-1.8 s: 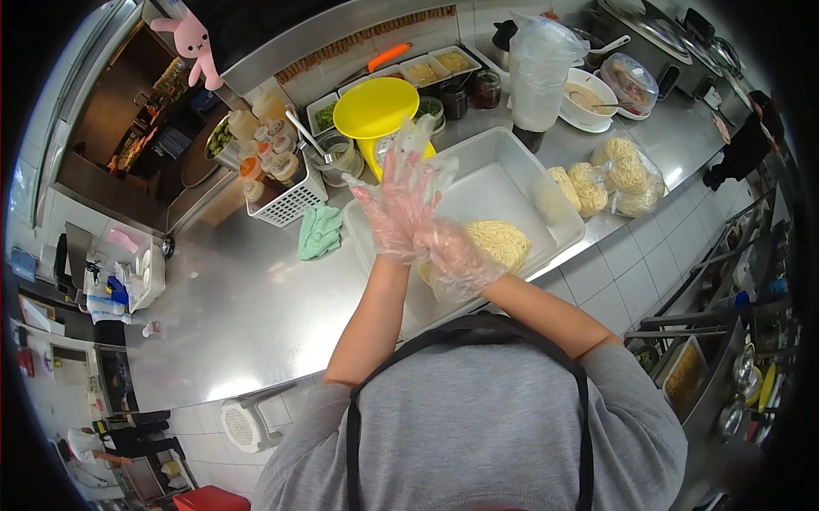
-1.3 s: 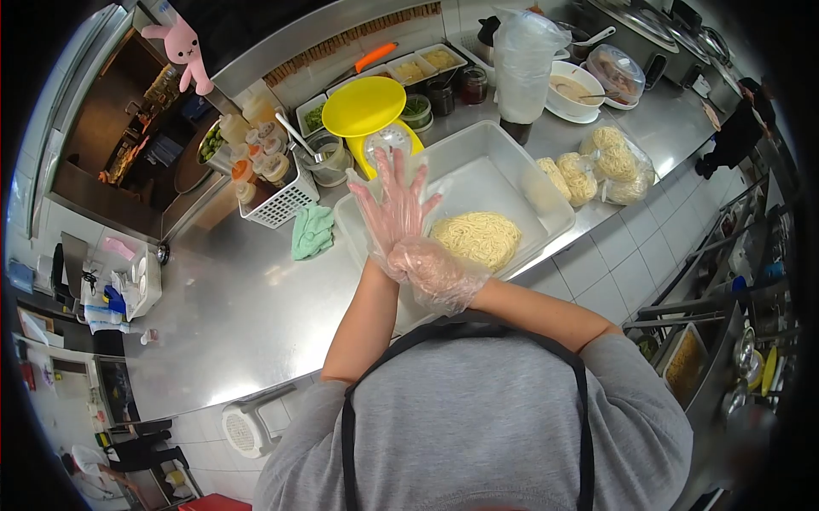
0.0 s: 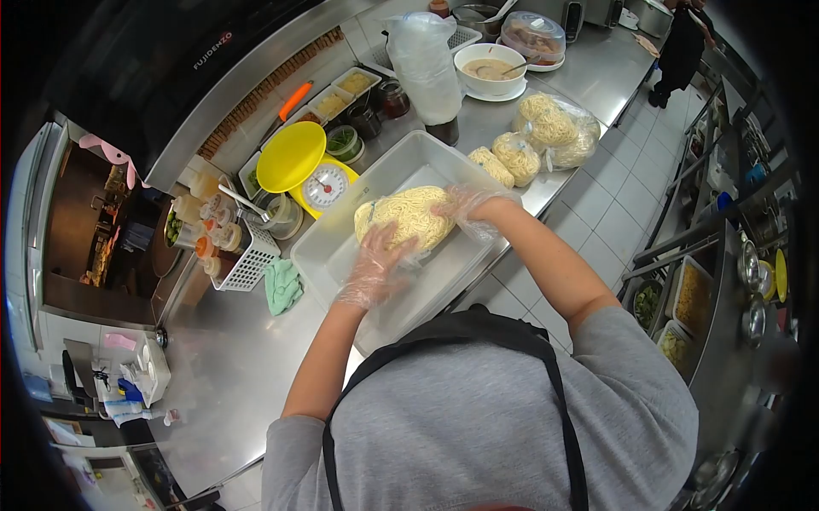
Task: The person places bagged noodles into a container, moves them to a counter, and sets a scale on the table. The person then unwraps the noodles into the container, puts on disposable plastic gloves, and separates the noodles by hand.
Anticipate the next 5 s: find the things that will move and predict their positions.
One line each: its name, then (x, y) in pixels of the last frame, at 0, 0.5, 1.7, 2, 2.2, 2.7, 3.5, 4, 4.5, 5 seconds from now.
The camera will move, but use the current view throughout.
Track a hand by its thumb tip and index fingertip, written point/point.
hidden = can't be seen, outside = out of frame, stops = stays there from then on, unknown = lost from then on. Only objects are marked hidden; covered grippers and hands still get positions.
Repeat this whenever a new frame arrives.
bundle of yellow noodles: (406, 218) (405, 219) (388, 248) (387, 249) (394, 243) (394, 243) (393, 228) (392, 246) (382, 228) (384, 231)
clear plastic noodle bag: (404, 220) (404, 221) (377, 236) (370, 233) (375, 231) (379, 226) (390, 224) (376, 228) (355, 207) (356, 205)
left hand: (408, 276)/(415, 234) (394, 264)/(399, 253) (376, 221)/(352, 203) (366, 219)/(345, 202) (372, 217)/(352, 200) (382, 219)/(360, 202) (360, 250)/(358, 227) (355, 237)/(359, 232) (334, 223)/(337, 209) (332, 214)/(357, 204)
right hand: (433, 209)/(450, 193) (433, 203)/(448, 188) (389, 231)/(388, 220) (377, 227)/(378, 217) (378, 218)/(378, 207) (377, 219)/(372, 201) (427, 195)/(424, 192) (407, 219)/(410, 225) (389, 190)/(388, 183) (385, 182)/(383, 180)

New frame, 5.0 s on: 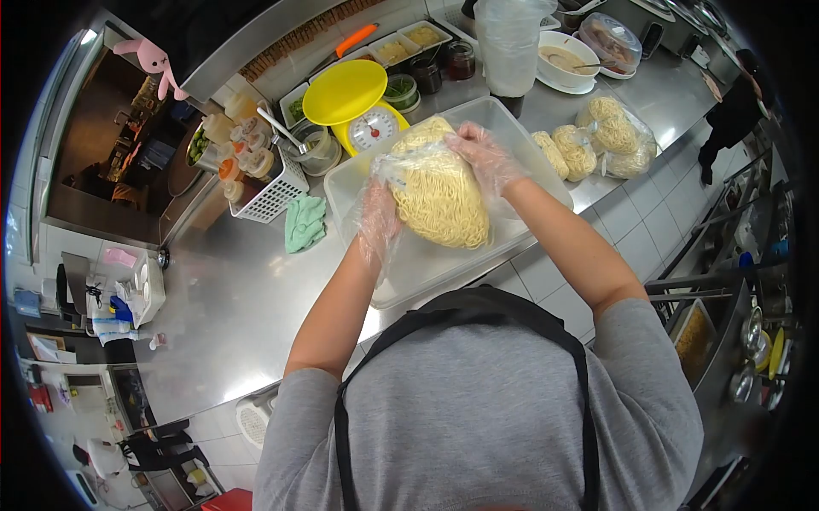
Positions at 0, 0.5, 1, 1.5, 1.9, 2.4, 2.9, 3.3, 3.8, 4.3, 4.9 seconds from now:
bundle of yellow noodles: (438, 188) (446, 194) (446, 194) (446, 194) (461, 188) (459, 215) (435, 196) (421, 209) (438, 197) (455, 187) (464, 202)
clear plastic noodle bag: (417, 153) (413, 121) (515, 105) (479, 120) (488, 133) stops
left hand: (382, 158)/(410, 155) (388, 125)/(385, 106) (401, 205)/(396, 190) (433, 235)/(412, 178) (466, 228)/(485, 164) (456, 209)/(432, 183) (457, 227)/(418, 162) (431, 242)/(414, 191) (434, 241)/(410, 190) (431, 201)/(414, 158) (435, 211)/(422, 175)
right hand: (447, 139)/(444, 136) (446, 93)/(452, 103) (517, 73)/(510, 71) (499, 138)/(499, 138) (492, 150)/(486, 135) (472, 196)/(485, 160) (451, 215)/(435, 168) (450, 233)/(425, 209) (472, 199)/(443, 169) (486, 218)/(454, 156) (495, 187)/(477, 157)

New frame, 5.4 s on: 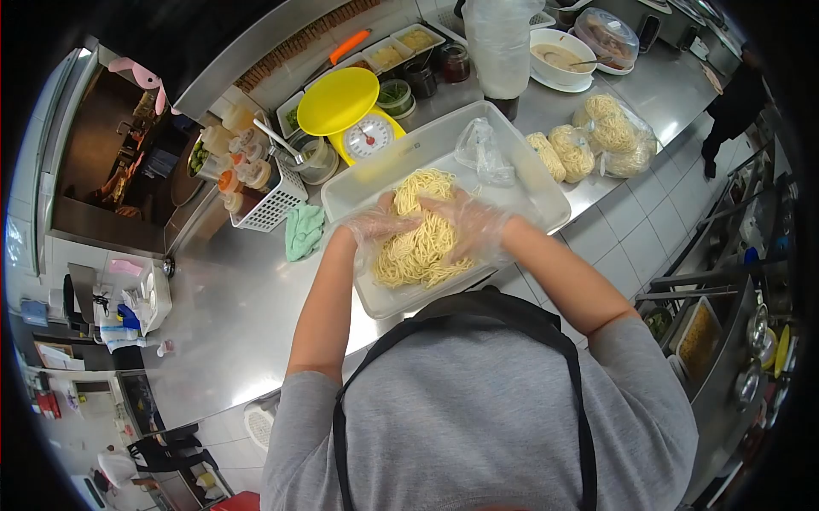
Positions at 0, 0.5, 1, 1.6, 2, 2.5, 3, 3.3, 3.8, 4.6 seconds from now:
bundle of yellow noodles: (420, 233) (424, 209) (429, 217) (435, 213) (428, 208) (433, 205) (434, 197) (421, 208) (423, 210) (420, 218)
left hand: (424, 222)/(400, 192) (395, 201)/(377, 167) (412, 205)/(393, 186) (415, 196)/(375, 169) (426, 189)/(385, 164) (442, 210)/(380, 164) (432, 200)/(403, 166) (406, 182)/(386, 169) (423, 200)/(388, 165) (352, 174)/(385, 168)
right hand: (451, 255)/(429, 202) (477, 197)/(453, 174) (443, 225)/(418, 164) (445, 200)/(436, 152) (419, 203)/(423, 158) (428, 194)/(430, 161) (439, 170)/(435, 144) (417, 197)/(422, 142) (434, 212)/(419, 164) (432, 204)/(414, 169)

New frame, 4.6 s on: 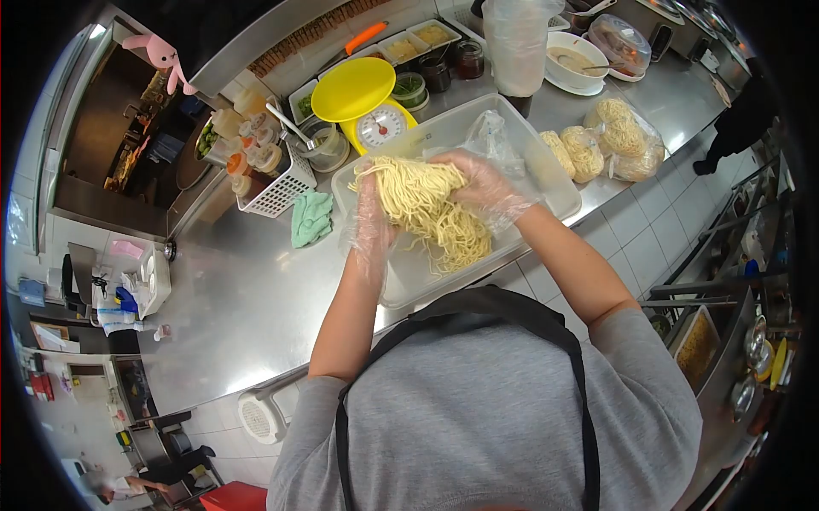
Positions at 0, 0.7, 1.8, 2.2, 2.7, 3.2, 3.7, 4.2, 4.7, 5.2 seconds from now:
bundle of yellow noodles: (433, 207) (433, 204) (440, 205) (437, 213) (437, 205) (458, 202) (454, 213) (449, 202) (443, 212) (441, 197)
left hand: (367, 160)/(399, 156) (423, 178)/(402, 155) (412, 179)/(399, 159) (393, 206)/(368, 166) (419, 200)/(405, 158) (404, 218)/(411, 180) (445, 185)/(423, 153) (432, 190)/(422, 151) (425, 193)/(405, 144) (405, 139)/(389, 119)
right hand: (445, 194)/(430, 158) (436, 194)/(428, 158) (438, 166)/(442, 152) (479, 192)/(483, 154) (462, 195)/(446, 170) (505, 189)/(489, 165) (473, 178)/(485, 160) (475, 161)/(476, 133) (448, 189)/(467, 178) (459, 190)/(462, 162)

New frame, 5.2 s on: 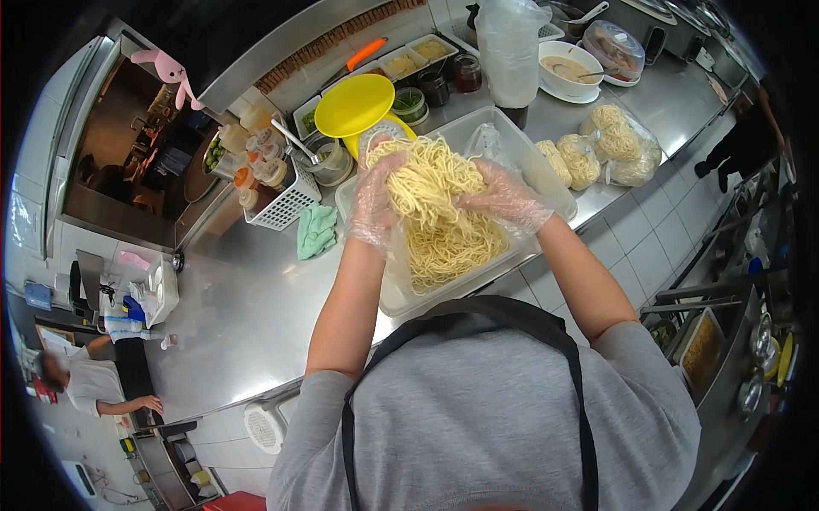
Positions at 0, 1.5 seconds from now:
left hand: (402, 154)/(387, 134) (430, 195)/(422, 160)

